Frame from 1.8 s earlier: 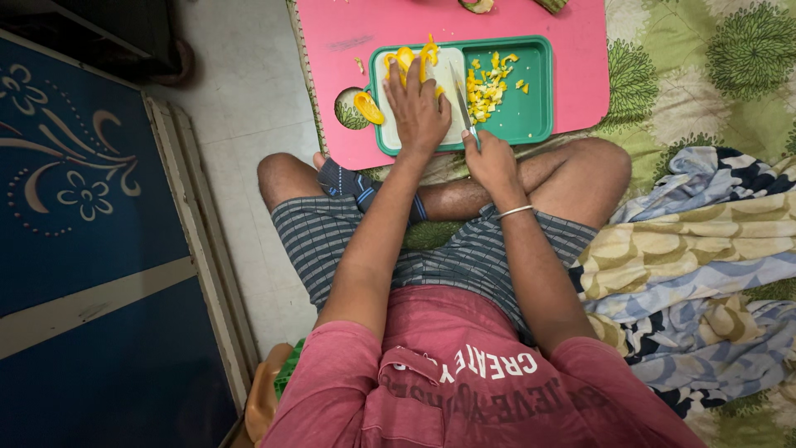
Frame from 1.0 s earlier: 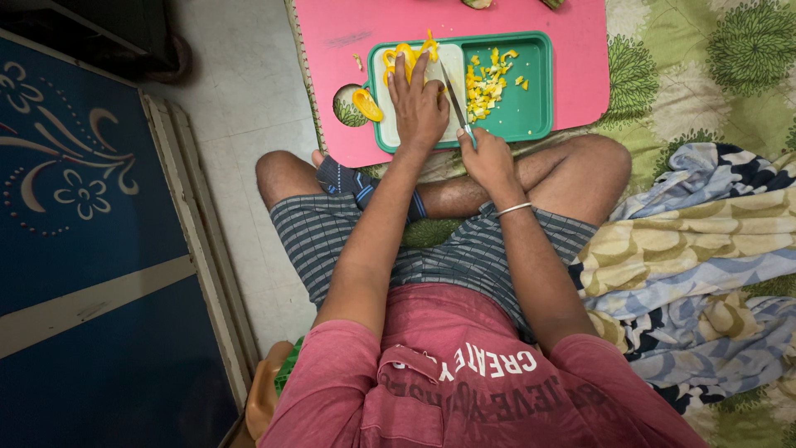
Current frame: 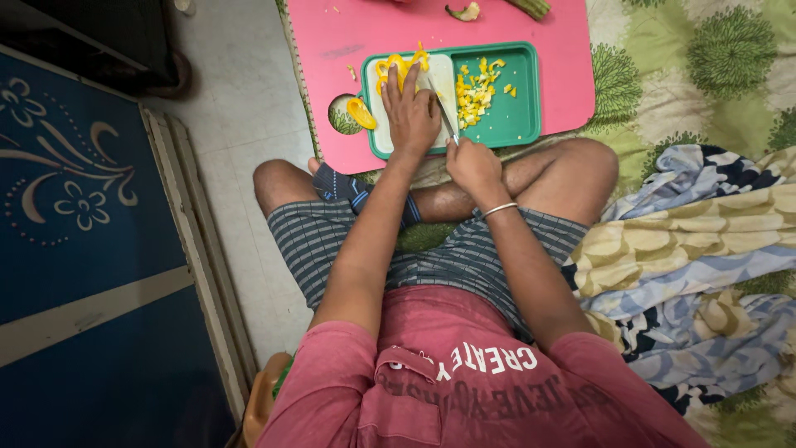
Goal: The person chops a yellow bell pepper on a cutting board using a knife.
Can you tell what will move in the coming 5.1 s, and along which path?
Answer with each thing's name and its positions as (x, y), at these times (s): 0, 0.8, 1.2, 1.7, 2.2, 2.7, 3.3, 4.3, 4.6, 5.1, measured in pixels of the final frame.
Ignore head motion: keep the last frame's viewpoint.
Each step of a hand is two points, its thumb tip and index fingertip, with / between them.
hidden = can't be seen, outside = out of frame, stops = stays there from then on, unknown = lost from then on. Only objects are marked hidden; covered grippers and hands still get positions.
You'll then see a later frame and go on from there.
knife with teal handle: (448, 126) (461, 121) (451, 124) (447, 126) (448, 129) (455, 130) (448, 134) (467, 131) (454, 135) (467, 124)
right hand: (450, 140)/(460, 153) (461, 137)/(473, 148) (453, 138)/(464, 150) (449, 141)/(461, 154) (449, 142)/(460, 153) (456, 146)/(468, 157) (449, 148)/(462, 160) (473, 129)/(461, 146) (461, 134)/(451, 150) (468, 138)/(472, 148)

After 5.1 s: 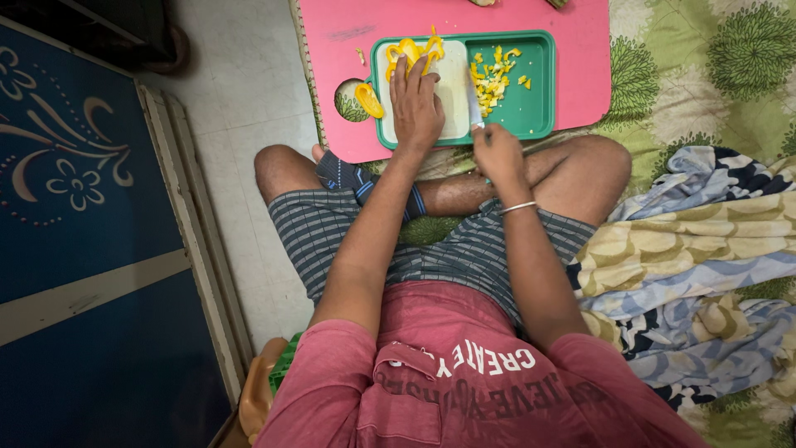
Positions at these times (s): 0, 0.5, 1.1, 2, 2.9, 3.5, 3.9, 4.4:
knife with teal handle: (476, 115) (474, 112) (475, 107) (452, 107) (471, 112) (456, 117) (455, 119) (459, 113)
yellow bell pepper strip: hidden (425, 55) (446, 86) (444, 86) (443, 88) (442, 86) (443, 87) hidden
left hand: (429, 95)/(435, 79) (439, 92)/(425, 58) (444, 87)/(439, 84) (444, 92)/(435, 100) (440, 94)/(435, 85) (438, 89)/(436, 88) (439, 89)/(436, 89) (443, 95)/(439, 96)
right hand: (477, 128)/(480, 139) (475, 126)/(482, 136) (476, 122)/(482, 124) (451, 130)/(462, 136) (467, 130)/(477, 139) (456, 135)/(468, 141) stops

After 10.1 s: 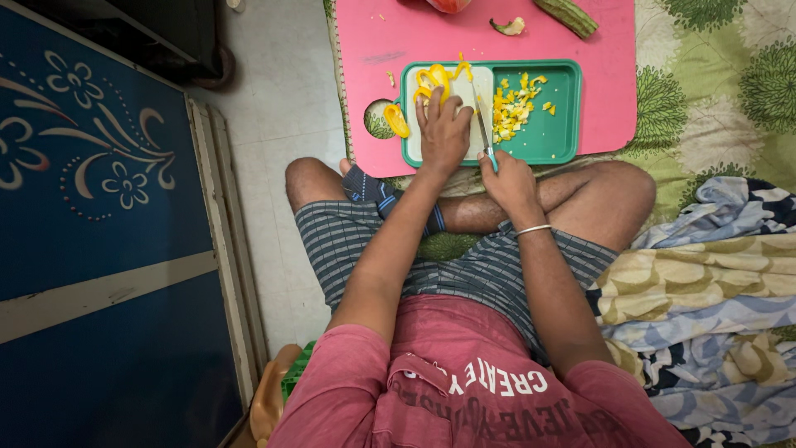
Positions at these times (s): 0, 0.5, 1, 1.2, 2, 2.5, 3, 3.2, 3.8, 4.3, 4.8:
left hand: (467, 117)/(467, 114) (467, 121)/(471, 113) (466, 123)/(469, 115) (466, 122)/(470, 114) (467, 121)/(472, 113) (466, 117)/(468, 111) (466, 115)/(467, 110) (467, 115)/(467, 110) (469, 117)/(471, 109) (466, 121)/(470, 111) (463, 115)/(467, 98)

